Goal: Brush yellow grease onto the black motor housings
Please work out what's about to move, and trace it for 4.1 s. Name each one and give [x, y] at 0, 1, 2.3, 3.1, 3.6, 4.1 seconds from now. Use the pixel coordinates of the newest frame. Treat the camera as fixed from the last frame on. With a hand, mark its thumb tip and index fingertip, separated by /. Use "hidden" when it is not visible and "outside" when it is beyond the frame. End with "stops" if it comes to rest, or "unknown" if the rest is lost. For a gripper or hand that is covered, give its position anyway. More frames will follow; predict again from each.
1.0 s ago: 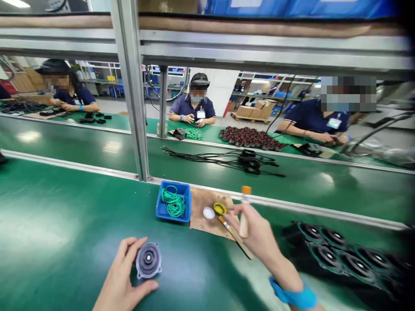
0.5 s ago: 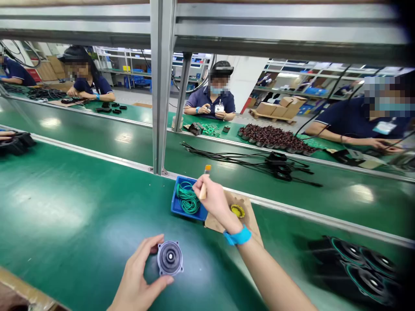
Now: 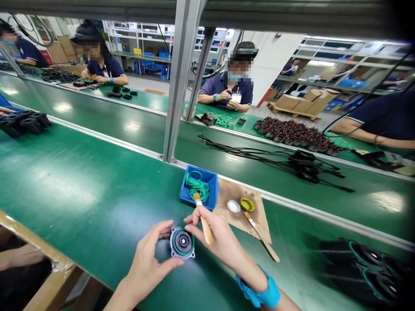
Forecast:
black motor housing: [183, 243] [183, 242] [182, 245] [180, 246] [182, 253] [187, 260]
wooden-handled brush: [204, 219] [213, 264] [227, 246] [219, 233] [226, 239] [222, 242]
green rubber O-ring: [183, 244] [183, 242] [182, 245] [182, 245] [183, 252] [187, 260]
left hand: [181, 257]/[174, 224] [181, 255]/[175, 246] [184, 260]/[174, 232] [185, 261]/[175, 233] [186, 265]/[176, 237] [186, 264]/[183, 241]
right hand: [188, 226]/[197, 227] [197, 258]/[195, 265] [220, 235]/[213, 252] [206, 228]/[206, 252] [217, 232]/[212, 252] [208, 240]/[207, 256]

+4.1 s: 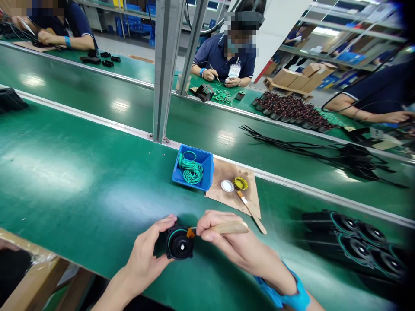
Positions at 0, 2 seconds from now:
black motor housing: [179, 244] [162, 235]
wooden-handled brush: [217, 229] [211, 263]
green rubber O-ring: [179, 244] [166, 233]
left hand: [178, 248]/[174, 226] [168, 247]/[156, 226]
right hand: [202, 229]/[201, 243] [210, 279]/[197, 267]

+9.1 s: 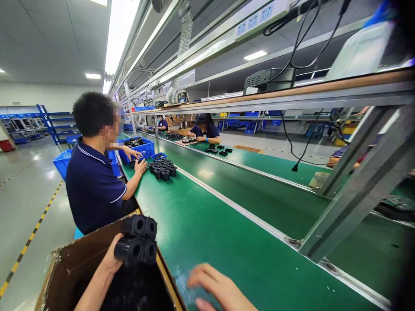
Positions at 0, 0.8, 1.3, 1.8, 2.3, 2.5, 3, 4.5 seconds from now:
bunch of black motor housings: [137, 240] [177, 236] [180, 188] [181, 182] stops
left hand: [133, 236]/[136, 238] [180, 239]/[178, 230] unknown
right hand: [192, 292]/[184, 281] [186, 241]/[174, 226] [175, 187]/[176, 183] [157, 208]/[155, 202] [150, 231]/[147, 222] [151, 232]/[147, 223] [151, 233]/[145, 223] [174, 206]/[170, 201]

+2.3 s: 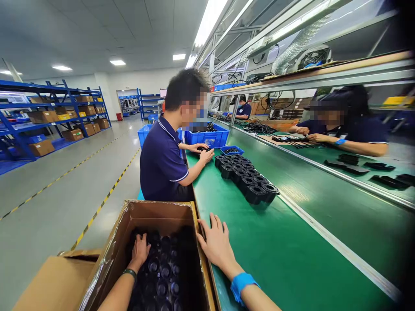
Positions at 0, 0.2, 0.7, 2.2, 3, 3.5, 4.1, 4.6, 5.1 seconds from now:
bunch of black motor housings: hidden hidden hidden [253, 232] [290, 215] stops
left hand: [151, 244]/[148, 237] [155, 244]/[152, 238] [156, 234]/[154, 231] [226, 256]/[216, 228] [139, 240]/[135, 236] [140, 244]/[138, 239] [150, 257]/[148, 251] [154, 256]/[151, 250] unknown
right hand: [202, 234]/[200, 221] [202, 235]/[199, 221] [202, 237]/[198, 221] [252, 231]/[246, 218] [202, 246]/[199, 235] [204, 247]/[200, 241] [204, 246]/[200, 241] [204, 247]/[200, 240] [208, 240]/[200, 234]

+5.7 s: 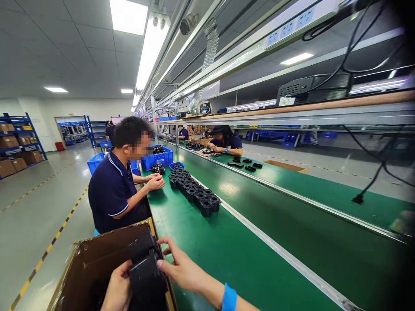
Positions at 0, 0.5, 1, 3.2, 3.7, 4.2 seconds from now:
bunch of black motor housings: [146, 271] [169, 262] [180, 208] [176, 193] stops
black motor housing: hidden hidden hidden [179, 247] [178, 249] [187, 256]
bunch of black motor housings: hidden hidden hidden hidden [125, 257] [141, 267]
left hand: [147, 271]/[147, 260] [164, 269]/[164, 258] [186, 288]/[186, 275] [134, 288]/[135, 281] [130, 250]/[129, 247] [143, 275]/[142, 261]
right hand: [157, 266]/[156, 245] [176, 265]/[166, 250] [177, 210]/[177, 204] [177, 252]/[176, 236] [177, 254]/[175, 239] [158, 272]/[154, 249]

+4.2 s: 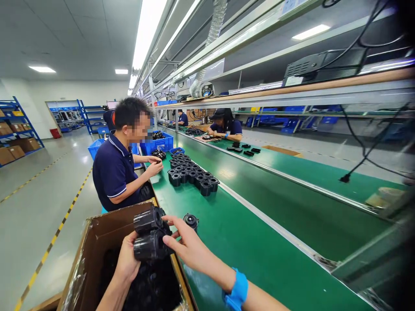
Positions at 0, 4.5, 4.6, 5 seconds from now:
bunch of black motor housings: [151, 234] [188, 187] stops
bunch of black motor housings: hidden [141, 234] [139, 233] [142, 253]
left hand: [154, 240]/[151, 230] [142, 229]/[140, 226] [140, 228]/[138, 227] [142, 258]/[144, 250]

